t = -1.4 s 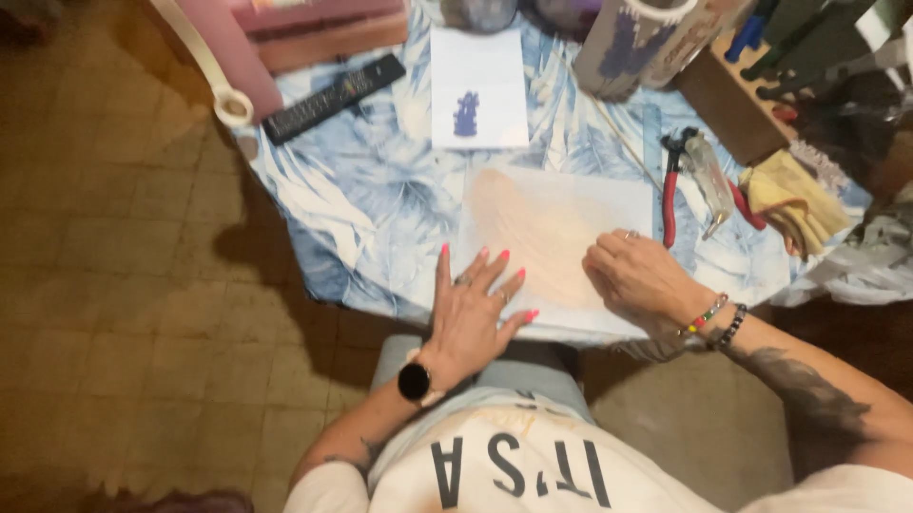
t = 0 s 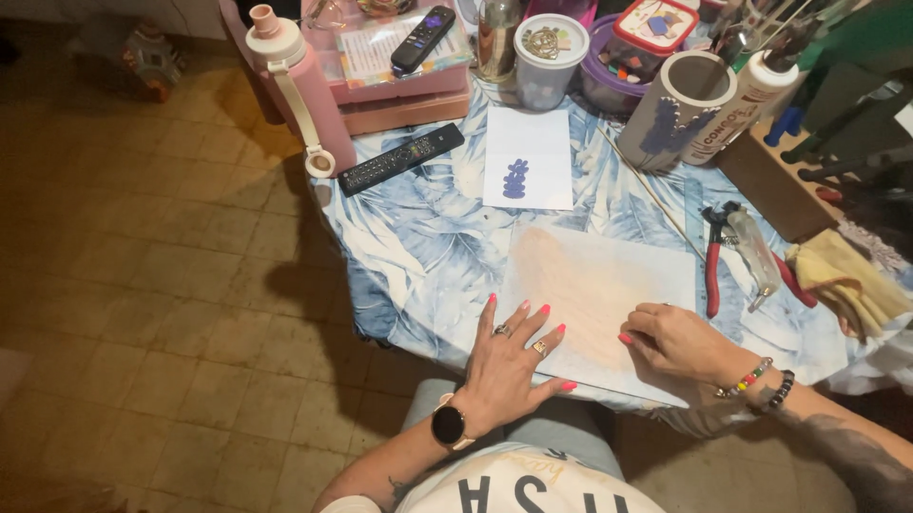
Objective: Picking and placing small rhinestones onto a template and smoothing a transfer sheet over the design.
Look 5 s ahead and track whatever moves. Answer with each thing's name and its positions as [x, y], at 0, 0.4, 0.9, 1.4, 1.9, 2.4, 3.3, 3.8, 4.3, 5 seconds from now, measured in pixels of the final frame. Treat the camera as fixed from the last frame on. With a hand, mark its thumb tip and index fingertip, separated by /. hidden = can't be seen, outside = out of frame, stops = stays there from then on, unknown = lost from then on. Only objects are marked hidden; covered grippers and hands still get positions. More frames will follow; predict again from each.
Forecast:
left hand: [573, 384]/[561, 334] [573, 390]/[559, 332] [575, 394]/[559, 333] [574, 397]/[561, 335] [573, 397]/[559, 333] [575, 395]/[560, 332] [577, 413]/[559, 333] [578, 411]/[561, 332] [583, 360]/[577, 306] [577, 307]/[589, 277]
right hand: [627, 339]/[627, 339] [599, 331]/[610, 335] [578, 319]/[588, 320] [630, 344]/[646, 348] [550, 275]/[557, 282] [621, 352]/[633, 357] [621, 354]/[636, 354] [569, 306]/[579, 303] [636, 316]/[642, 330] [591, 287]/[583, 314]

